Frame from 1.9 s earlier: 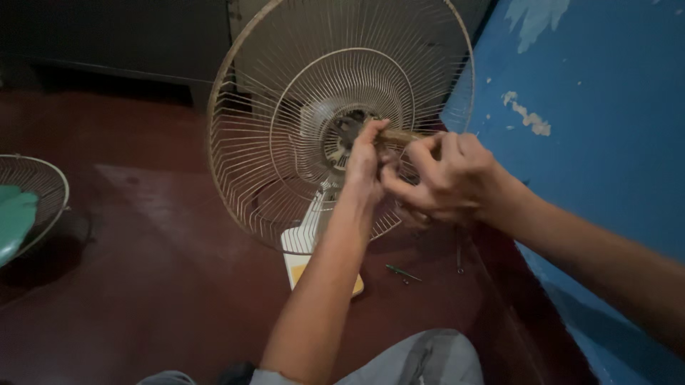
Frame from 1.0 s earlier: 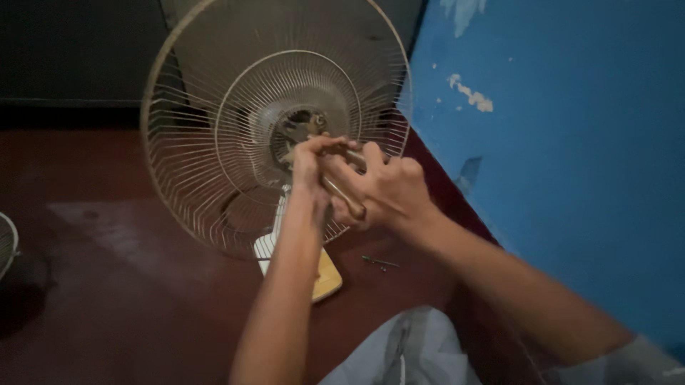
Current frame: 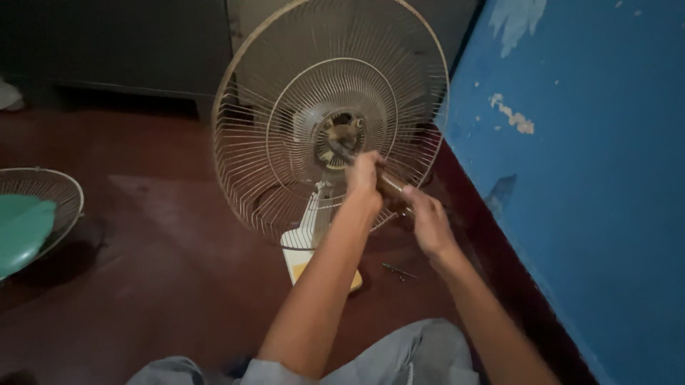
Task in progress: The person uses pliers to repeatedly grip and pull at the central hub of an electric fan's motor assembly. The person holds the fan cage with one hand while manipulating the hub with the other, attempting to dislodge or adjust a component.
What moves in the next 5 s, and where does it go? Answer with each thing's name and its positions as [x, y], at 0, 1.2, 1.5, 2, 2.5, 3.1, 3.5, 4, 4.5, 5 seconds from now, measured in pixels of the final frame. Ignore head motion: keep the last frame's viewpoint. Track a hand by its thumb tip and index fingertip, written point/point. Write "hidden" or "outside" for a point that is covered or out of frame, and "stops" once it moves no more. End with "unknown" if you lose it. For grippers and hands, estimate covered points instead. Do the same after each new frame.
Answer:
pliers with brown handles: [377, 176] [373, 160] [372, 159] [370, 159] [369, 159] [369, 158] [365, 157] [357, 157] stops
left hand: [378, 158]/[376, 159] [375, 170]/[387, 136] [373, 164]/[387, 128] [365, 164]/[377, 129] [363, 164]/[375, 128] [363, 165]/[373, 130] [357, 160]/[369, 132] [352, 159]/[360, 133] [354, 162]/[365, 134] [351, 155]/[357, 135]
right hand: [410, 188]/[391, 192] [411, 148]/[411, 151] [409, 142]/[408, 149] [401, 153]/[404, 157] [400, 151]/[406, 161] [398, 158]/[402, 163] [387, 161]/[392, 160] [358, 206]/[354, 156] [368, 212]/[360, 165] [361, 192]/[349, 147]

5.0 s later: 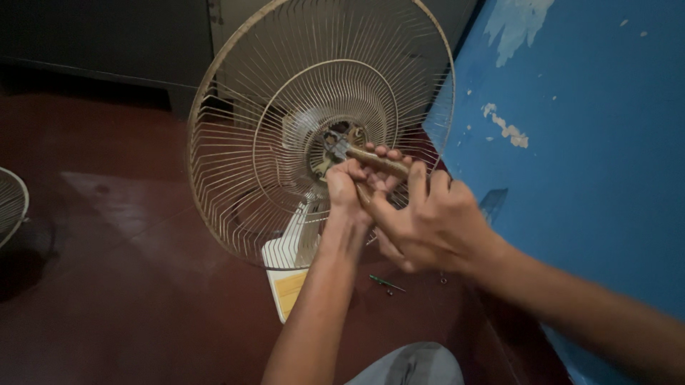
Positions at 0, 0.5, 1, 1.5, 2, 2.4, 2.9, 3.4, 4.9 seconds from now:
pliers with brown handles: [370, 176] [371, 176] [374, 167] [377, 155] [379, 169] [399, 206] [346, 225] [386, 233] [376, 168]
left hand: [360, 172]/[367, 149] [364, 170]/[369, 149] [372, 146]/[385, 150] [370, 136]/[387, 137] [365, 141]/[384, 144] [354, 141]/[351, 146] [361, 206]/[346, 212] [345, 139]/[342, 125] [229, 206]/[233, 180]
right hand: [377, 219]/[368, 169] [387, 227]/[378, 175] [387, 193]/[377, 142] [377, 188]/[373, 135] [379, 213]/[378, 145] [362, 206]/[372, 167] [342, 230]/[334, 236] [391, 273]/[378, 223] [403, 226]/[389, 179]

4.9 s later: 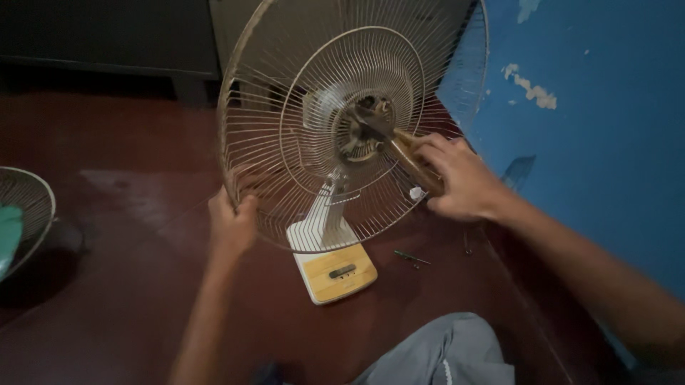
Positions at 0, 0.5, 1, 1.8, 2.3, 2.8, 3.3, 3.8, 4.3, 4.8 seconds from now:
pliers with brown handles: [404, 147] [409, 132] [418, 127] [397, 156] [406, 159] [400, 172] [408, 153] [408, 157] [403, 162] [402, 163]
table fan with wire cage: [359, 133] [362, 131] [363, 130] [360, 130] [376, 126] [371, 133] stops
left hand: [250, 197]/[252, 169] [251, 195]/[251, 168] [253, 193]/[255, 168] [251, 195]/[252, 170] [310, 191]/[289, 188] [386, 153]/[400, 154] [391, 144]/[400, 149] [389, 140]/[406, 145] [388, 136]/[401, 137] [387, 134]/[402, 131]
right hand: [436, 207]/[418, 157] [456, 185]/[424, 139] [437, 168]/[407, 130] [415, 197]/[413, 128] [407, 187]/[413, 143] [414, 184]/[405, 155] [441, 145]/[425, 125] [441, 153]/[423, 133] [438, 167]/[421, 154] [409, 197]/[425, 129]

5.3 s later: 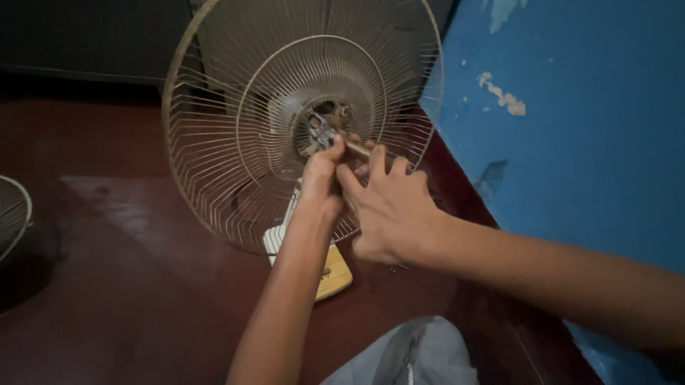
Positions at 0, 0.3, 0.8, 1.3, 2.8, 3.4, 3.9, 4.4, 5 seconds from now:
pliers with brown handles: [348, 158] [351, 146] [353, 146] [350, 144] [354, 139] [342, 156] [348, 153] [391, 242] [443, 269]
table fan with wire cage: [319, 135] [319, 135] [319, 135] [313, 130] [316, 124] [318, 124] [315, 125] [319, 142] [357, 145]
left hand: [338, 136]/[350, 139] [346, 126]/[362, 131] [266, 157]/[236, 138] [188, 177]/[177, 136] [202, 181]/[184, 141] [202, 182]/[187, 139] [201, 182]/[184, 141] [186, 177]/[178, 142] [321, 200]/[319, 189]
right hand: [374, 239]/[349, 158] [355, 205]/[358, 144] [359, 171]/[340, 131] [361, 182]/[339, 124] [369, 181]/[370, 151] [347, 197]/[342, 170] [367, 180]/[358, 149] [405, 274]/[390, 244] [444, 285]/[442, 263]

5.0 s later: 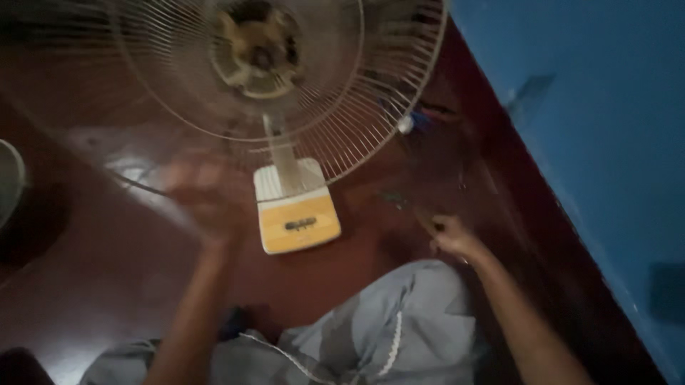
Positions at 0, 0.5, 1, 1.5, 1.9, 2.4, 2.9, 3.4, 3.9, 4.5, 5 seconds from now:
pliers with brown handles: [430, 227] [445, 221] [431, 217] [439, 229] stops
table fan with wire cage: [257, 59] [257, 59] [257, 59] [257, 59] [257, 59] [257, 59] [272, 77] stops
small metal nut: [399, 206] [399, 206] hidden hidden hidden [324, 59] [319, 52] hidden hidden [322, 46] hidden
left hand: [241, 165]/[230, 152] [378, 229]/[384, 216] [395, 227]/[403, 218] [395, 201]/[395, 200] [347, 142]/[348, 135] [272, 111]/[275, 118] [274, 81]/[285, 96] [279, 78]/[290, 96] stops
right hand: [432, 245]/[433, 218] [443, 248]/[451, 225] [425, 237]/[434, 217] [404, 197]/[399, 188] [367, 139]/[364, 133] [298, 48]/[299, 29] [291, 45]/[295, 33] [287, 25]/[309, 42] [280, 26]/[304, 40] [291, 42]/[297, 23] [276, 27]/[313, 46]

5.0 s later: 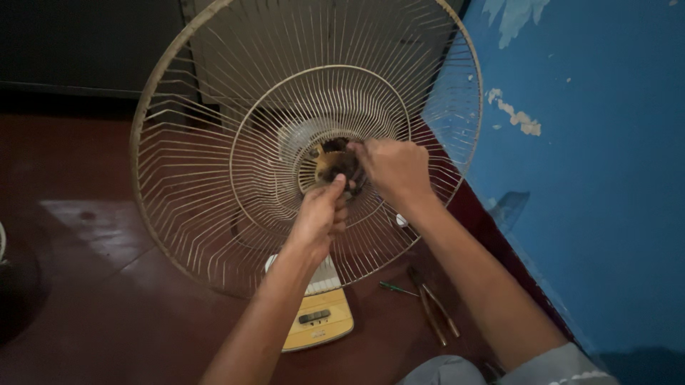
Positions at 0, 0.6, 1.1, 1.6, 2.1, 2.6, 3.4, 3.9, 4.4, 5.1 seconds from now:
table fan with wire cage: [330, 171] [331, 171] [329, 170] [326, 171] [328, 172] [326, 170] [327, 171] [326, 169] [327, 171] [317, 152]
left hand: [341, 178]/[352, 189] [341, 177]/[352, 188] [339, 177]/[350, 189] [338, 178]/[350, 190] [337, 178]/[349, 190] [338, 178]/[348, 190] [338, 177]/[350, 190] [337, 177]/[349, 189] [336, 177]/[344, 192] [366, 207]/[372, 218]
right hand: [351, 145]/[373, 158] [361, 154]/[382, 165] [356, 153]/[371, 147] [355, 150]/[366, 153] [350, 155]/[370, 149] [354, 149]/[365, 153] [353, 154]/[369, 143] [357, 153]/[369, 145] [359, 153]/[367, 151] [429, 193]/[436, 200]

